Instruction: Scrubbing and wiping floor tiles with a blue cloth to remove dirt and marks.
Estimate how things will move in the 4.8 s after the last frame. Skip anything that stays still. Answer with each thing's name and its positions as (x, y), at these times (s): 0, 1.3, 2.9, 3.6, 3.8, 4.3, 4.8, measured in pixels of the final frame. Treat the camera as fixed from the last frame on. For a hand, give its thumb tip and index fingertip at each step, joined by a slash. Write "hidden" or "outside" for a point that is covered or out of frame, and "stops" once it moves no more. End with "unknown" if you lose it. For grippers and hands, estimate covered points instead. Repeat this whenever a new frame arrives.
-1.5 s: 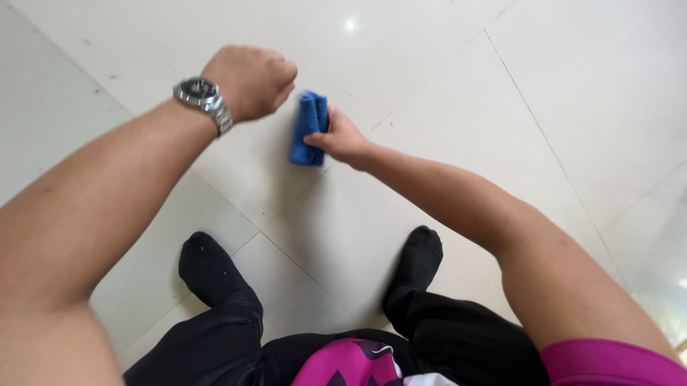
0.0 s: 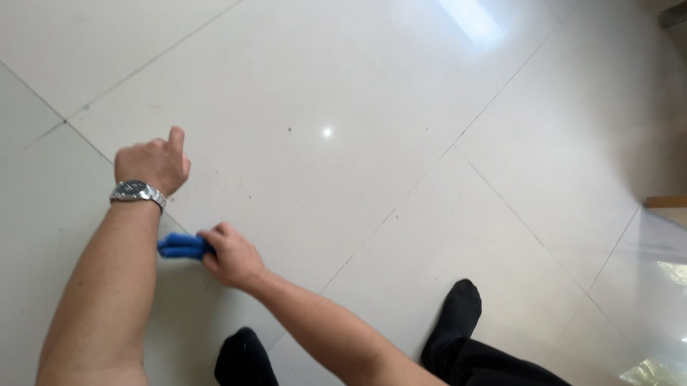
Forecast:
blue cloth: (187, 247) (305, 131) (200, 242) (267, 193) (262, 184) (323, 121) (227, 154)
left hand: (182, 156)/(173, 140) (93, 197)/(82, 203) (196, 173)/(201, 172) (272, 189)/(261, 212) (251, 176)/(247, 193) (219, 182)/(216, 174) (164, 153)/(157, 160)
right hand: (208, 256)/(198, 234) (313, 152)/(314, 125) (228, 246)/(211, 224) (275, 220)/(265, 205) (285, 194)/(277, 176) (327, 152)/(323, 130) (255, 171)/(244, 151)

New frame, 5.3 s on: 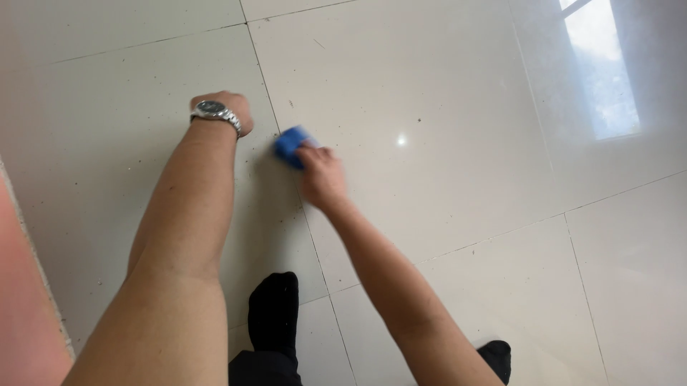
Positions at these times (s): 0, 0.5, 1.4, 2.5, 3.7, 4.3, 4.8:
blue cloth: (295, 148) (503, 147) (320, 145) (197, 143) (134, 245) (114, 240) (258, 184)
left hand: (243, 115)/(237, 124) (266, 110)/(255, 112) (302, 144)/(317, 136) (193, 138)/(181, 129) (130, 239)/(119, 240) (117, 233)/(99, 235) (250, 173)/(236, 171)
right hand: (310, 169)/(294, 152) (489, 165)/(500, 143) (345, 161)/(350, 142) (367, 191)/(381, 165) stops

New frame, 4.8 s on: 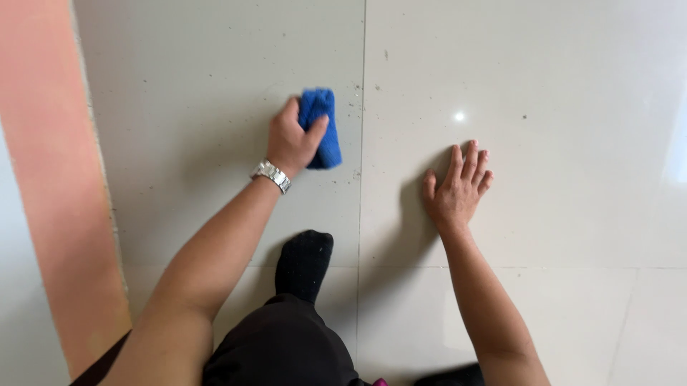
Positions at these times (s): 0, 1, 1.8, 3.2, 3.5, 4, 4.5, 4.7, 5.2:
blue cloth: (320, 129) (331, 132) (186, 73) (295, 58) outside (390, 102) (419, 2) outside (384, 130)
left hand: (316, 115)/(302, 107) (327, 132)/(317, 114) (191, 79)/(170, 65) (287, 76)/(284, 49) outside (375, 113)/(388, 93) (403, 10)/outside outside (368, 131)/(393, 126)

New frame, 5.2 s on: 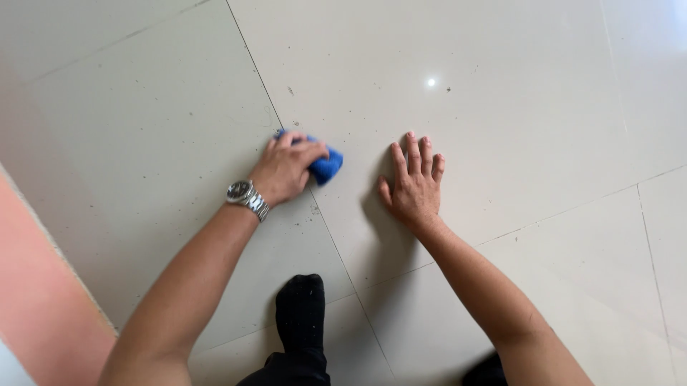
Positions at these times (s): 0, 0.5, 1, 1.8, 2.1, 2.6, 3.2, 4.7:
blue cloth: (319, 160) (386, 127) (293, 185) (276, 192) (307, 200) (295, 183) (330, 164) (217, 140)
left hand: (304, 168)/(326, 152) (370, 131)/(391, 125) (287, 200)/(306, 199) (281, 209)/(279, 213) (317, 228)/(305, 230) (302, 201)/(298, 201) (335, 178)/(343, 179) (213, 157)/(199, 140)

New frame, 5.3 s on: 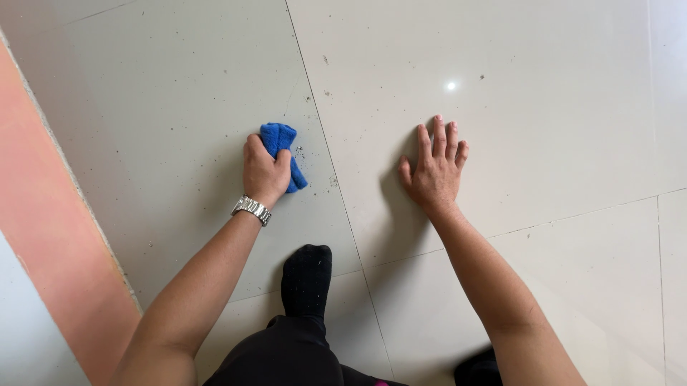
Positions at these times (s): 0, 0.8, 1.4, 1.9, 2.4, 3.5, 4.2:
blue cloth: (283, 155) outside (325, 157) (389, 166) (390, 152) (556, 95) (283, 137)
left hand: (282, 155)/(266, 144) (279, 19)/outside (315, 160)/(320, 149) (391, 165)/(386, 151) (390, 139)/(397, 121) (284, 94)/(288, 88) (268, 92)/(270, 86)
right hand: (404, 162)/(421, 129) (409, 164)/(426, 128) (405, 164)/(422, 128) (374, 186)/(402, 127) (396, 174)/(395, 157) (545, 102)/(555, 107) (289, 163)/(283, 134)

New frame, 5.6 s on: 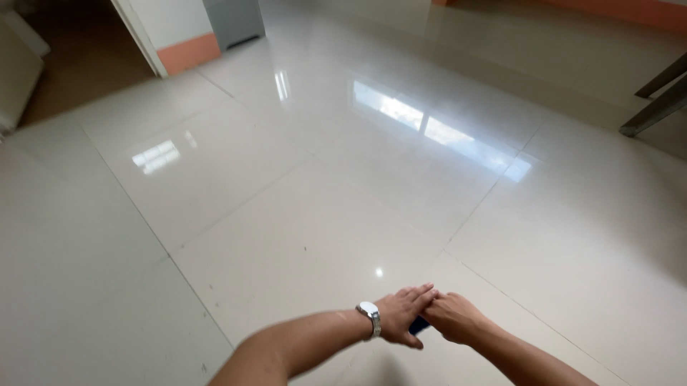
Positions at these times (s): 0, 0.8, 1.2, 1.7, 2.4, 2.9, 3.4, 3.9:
blue cloth: (420, 323) (397, 330) (394, 329) (390, 329) (388, 333) stops
left hand: (420, 342)/(434, 285) (396, 312)/(391, 317) (395, 304)/(386, 313) (392, 303)/(389, 311) (392, 308)/(385, 314) stops
right hand: (438, 316)/(416, 301) (415, 327)/(402, 325) (410, 326)/(395, 322) (410, 323)/(394, 322) (406, 327)/(393, 328) stops

